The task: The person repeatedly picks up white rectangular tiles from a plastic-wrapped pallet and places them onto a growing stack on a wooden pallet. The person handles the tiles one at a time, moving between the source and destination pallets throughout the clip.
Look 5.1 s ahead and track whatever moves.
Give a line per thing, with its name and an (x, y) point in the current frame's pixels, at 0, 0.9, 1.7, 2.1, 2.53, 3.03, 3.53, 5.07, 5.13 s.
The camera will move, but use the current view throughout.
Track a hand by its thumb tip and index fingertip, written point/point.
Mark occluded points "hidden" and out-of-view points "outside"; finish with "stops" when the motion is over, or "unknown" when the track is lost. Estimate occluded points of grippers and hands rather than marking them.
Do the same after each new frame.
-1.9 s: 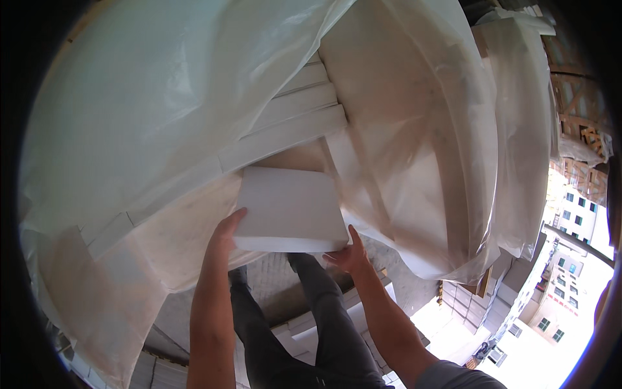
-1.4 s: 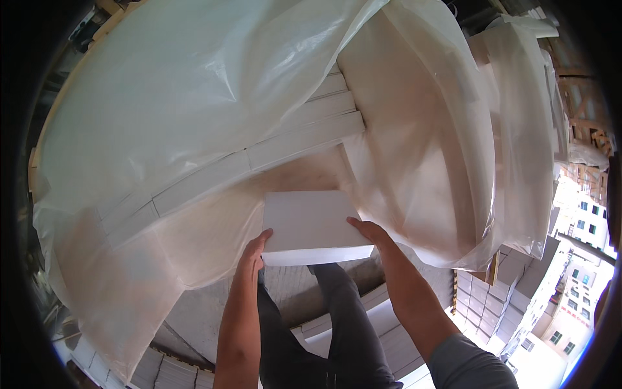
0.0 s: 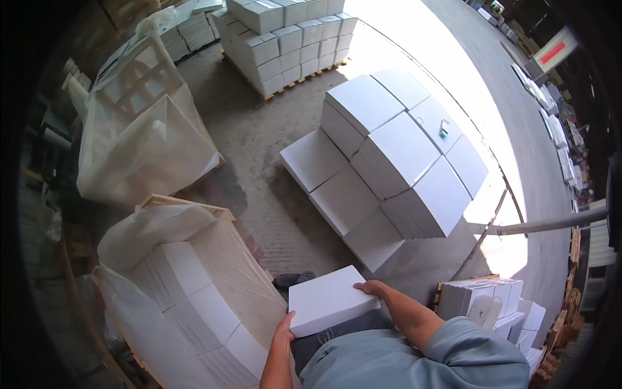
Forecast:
flat white rectangular tile box: (330, 301) (375, 285) (385, 253) (374, 256) (380, 242) stops
left hand: (297, 311)/(304, 313) (340, 274)/(339, 280) (347, 253)/(350, 261) (333, 257)/(335, 261) (348, 244)/(345, 246) (352, 242)/(349, 242) (342, 265)/(341, 267) (311, 340)/(312, 340) (313, 337)/(315, 336)
right hand: (357, 286)/(365, 293) (395, 293)/(391, 305) (398, 273)/(391, 285) (384, 274)/(379, 279) (393, 261)/(388, 265) (399, 256)/(395, 259) (377, 278)/(375, 282) (396, 259)/(396, 262) (397, 254)/(397, 257)

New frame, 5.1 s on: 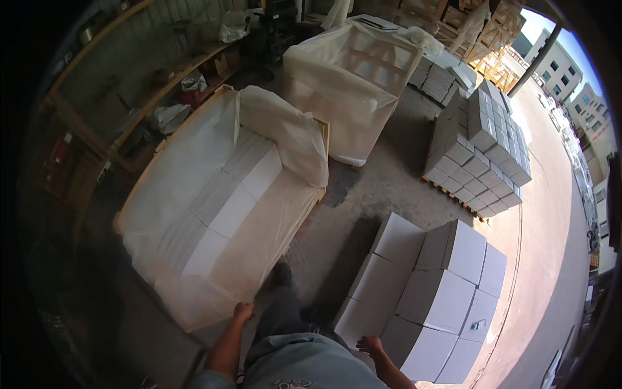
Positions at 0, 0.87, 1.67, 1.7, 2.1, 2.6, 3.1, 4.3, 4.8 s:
flat white rectangular tile box: (232, 211) (232, 211) (232, 211) (232, 211) (232, 211) (228, 214) (232, 214) (260, 232) (293, 270)
left hand: (253, 305)/(253, 307) (218, 262)/(220, 264) (246, 287)/(249, 289) (244, 283)/(248, 285) (206, 231)/(216, 243) (201, 226)/(211, 236) (205, 231)/(213, 232) (236, 246)/(245, 255) (258, 265)/(262, 278)
right hand: (363, 338)/(360, 340) (340, 277)/(339, 281) (283, 185)/(286, 190) (278, 185)/(282, 190) (243, 186)/(253, 192) (237, 184)/(249, 187) (238, 185)/(243, 189) (263, 209)/(273, 215) (313, 253)/(322, 265)

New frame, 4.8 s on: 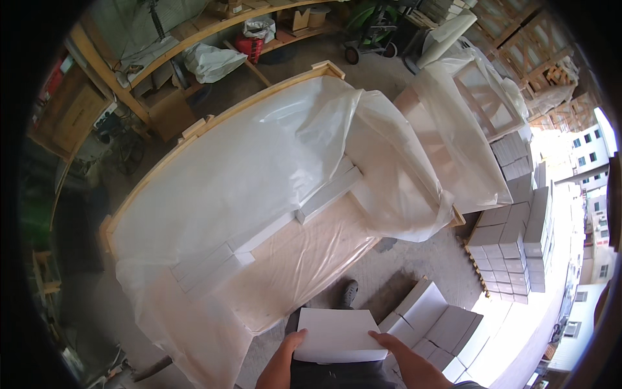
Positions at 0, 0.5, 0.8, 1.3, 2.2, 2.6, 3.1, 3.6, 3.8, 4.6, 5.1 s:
flat white rectangular tile box: (338, 335) (349, 352) (383, 348) (423, 328) (414, 307) (414, 306) (431, 312) stops
left hand: (306, 328)/(303, 337) (315, 328)/(305, 331) (364, 320)/(350, 320) (425, 300)/(413, 295) (417, 271)/(414, 275) (419, 274)/(414, 277) (437, 279)/(433, 283) (419, 273)/(410, 270) (430, 266)/(422, 265) (432, 285)/(426, 286) (400, 305)/(395, 307)
right hand: (370, 332)/(371, 340) (382, 359)/(373, 365) (403, 360)/(390, 366) (421, 353)/(406, 355) (389, 327)/(385, 321) (391, 319)/(391, 313) (407, 323)/(405, 315) (409, 325)/(401, 322) (419, 334)/(410, 332) (412, 362)/(406, 362) (387, 364)/(389, 360)

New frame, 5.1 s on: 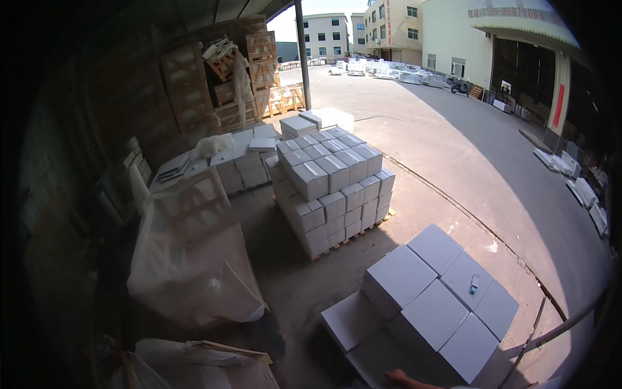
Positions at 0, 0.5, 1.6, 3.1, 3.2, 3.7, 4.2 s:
right hand: (382, 381)/(382, 375) (356, 376)/(356, 378) outside unknown

